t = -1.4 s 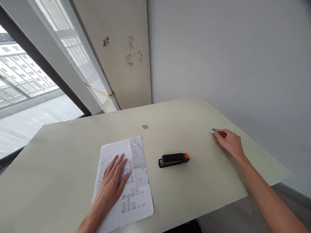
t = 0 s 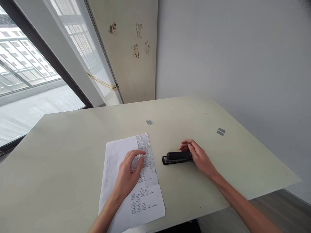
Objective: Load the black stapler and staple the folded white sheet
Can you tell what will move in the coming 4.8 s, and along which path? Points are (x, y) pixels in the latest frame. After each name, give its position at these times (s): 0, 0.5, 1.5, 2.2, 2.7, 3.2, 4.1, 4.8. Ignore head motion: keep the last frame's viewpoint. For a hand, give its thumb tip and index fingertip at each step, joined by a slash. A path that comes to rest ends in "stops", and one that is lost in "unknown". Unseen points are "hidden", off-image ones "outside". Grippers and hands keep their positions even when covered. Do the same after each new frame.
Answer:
black stapler with orange button: (178, 157) (179, 158) (172, 165) (178, 157) (174, 152) (168, 138) stops
silver staple strip: hidden hidden (142, 163) hidden hidden (124, 177) (152, 168) (223, 138)
left hand: (143, 157)/(146, 155) (144, 156)/(146, 154) (145, 156)/(145, 153) (151, 165)/(150, 150) (147, 163)/(149, 161) (128, 168)/(131, 161) (148, 157)/(163, 159) (125, 161)/(123, 149)
right hand: (189, 143)/(182, 145) (181, 159)/(177, 152) (176, 169)/(164, 172) (180, 162)/(177, 155) (172, 156)/(172, 149) (167, 141)/(168, 135) (155, 173)/(149, 163) (223, 140)/(224, 138)

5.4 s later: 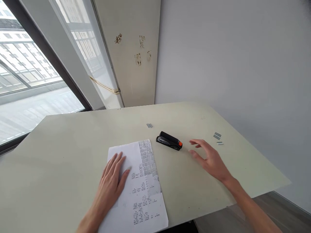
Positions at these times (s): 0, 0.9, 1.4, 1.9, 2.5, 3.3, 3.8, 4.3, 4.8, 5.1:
black stapler with orange button: (169, 141) (171, 151) (172, 162) (173, 165) (172, 159) (148, 131) (147, 128) (148, 129) (145, 128) (138, 125)
folded white sheet with writing: (134, 185) (133, 188) (135, 189) (141, 184) (135, 188) (138, 193) (195, 161) (201, 156) stops
left hand: (128, 170)/(127, 156) (145, 140)/(141, 143) (148, 141)/(145, 147) (148, 138)/(148, 137) (137, 178)/(137, 160) (132, 198)/(133, 174) (194, 162)/(191, 150) (153, 133)/(152, 122) (143, 132)/(135, 120) (137, 128)/(129, 118)
right hand: (192, 150)/(191, 141) (172, 154)/(168, 148) (173, 165)/(167, 160) (173, 171)/(167, 165) (171, 162)/(168, 157) (147, 133)/(146, 128) (194, 158)/(190, 145) (199, 162)/(199, 147) (198, 175)/(198, 159) (197, 172)/(196, 157)

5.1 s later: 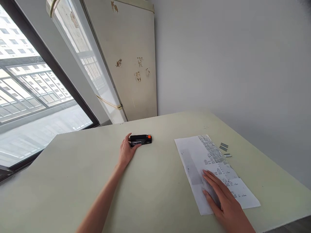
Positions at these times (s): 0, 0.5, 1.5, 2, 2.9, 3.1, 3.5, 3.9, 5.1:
left hand: (140, 143)/(132, 134) (125, 157)/(118, 150) (120, 199)/(118, 203) (117, 200)/(121, 210) (119, 200)/(120, 203) stops
right hand: (206, 193)/(202, 175) (206, 194)/(202, 176) (206, 194)/(202, 179) (206, 194)/(202, 180) (205, 194)/(201, 178) (211, 196)/(207, 177) (220, 195)/(218, 176) stops

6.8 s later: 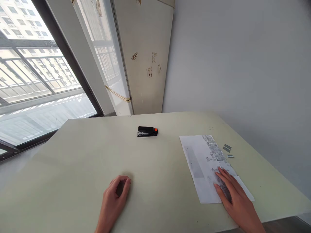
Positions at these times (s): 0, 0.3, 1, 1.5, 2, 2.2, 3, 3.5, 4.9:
folded white sheet with writing: (209, 166) (209, 166) (163, 181) (143, 179) stops
silver staple strip: (230, 156) (230, 156) (230, 156) (229, 153) (226, 154) (215, 154) (188, 157) (189, 158) (190, 160)
left hand: (130, 180)/(129, 183) (131, 180)/(130, 184) (151, 184)/(152, 166) (129, 180)/(131, 166) (129, 180)/(130, 168) (129, 180)/(131, 168) (130, 181)/(131, 170) (130, 181)/(131, 170) (124, 184)/(127, 170)
right hand: (217, 186)/(216, 172) (215, 187)/(214, 172) (212, 189)/(209, 174) (228, 155)/(232, 152) (222, 155)/(223, 153) (213, 156)/(213, 153) (187, 158)/(186, 158) (187, 159)/(187, 160) (188, 162)/(187, 161)

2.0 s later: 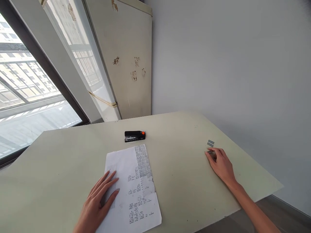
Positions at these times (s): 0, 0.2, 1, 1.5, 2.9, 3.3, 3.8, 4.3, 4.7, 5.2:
silver staple strip: (210, 151) (201, 152) (176, 159) (177, 160) (177, 162) (163, 176) (151, 191) hidden hidden hidden
left hand: (116, 193)/(118, 179) (117, 193)/(118, 179) (117, 194)/(118, 181) (117, 194)/(118, 181) (111, 198)/(114, 182) (113, 198)/(115, 184) (139, 180)/(152, 180) (140, 181)/(140, 181) (153, 175)/(156, 181) (161, 174)/(169, 169)
right hand: (207, 152)/(208, 150) (199, 155)/(199, 152) (175, 160)/(175, 160) (175, 161)/(176, 162) (176, 164)/(175, 163) (162, 180)/(159, 177) (150, 199)/(145, 185) (164, 192)/(159, 183) (211, 156)/(209, 154) (211, 143)/(211, 140)

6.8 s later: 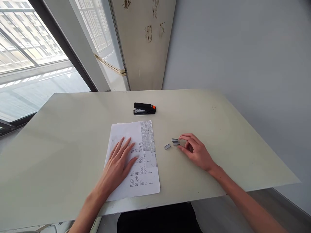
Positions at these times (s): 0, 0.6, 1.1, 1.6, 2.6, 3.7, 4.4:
black stapler with orange button: (145, 109) (143, 109) (191, 139) (198, 161) stops
left hand: (136, 159)/(136, 143) (142, 146)/(142, 135) (146, 147)/(147, 137) (183, 165)/(181, 159) (172, 154)/(179, 145) (173, 142)/(176, 142) (182, 163)/(182, 160)
right hand: (180, 146)/(177, 141) (146, 112)/(145, 106) (192, 142)/(190, 137) (209, 152)/(198, 150) (201, 163)/(197, 157) (209, 154)/(197, 154) (201, 163)/(197, 156)

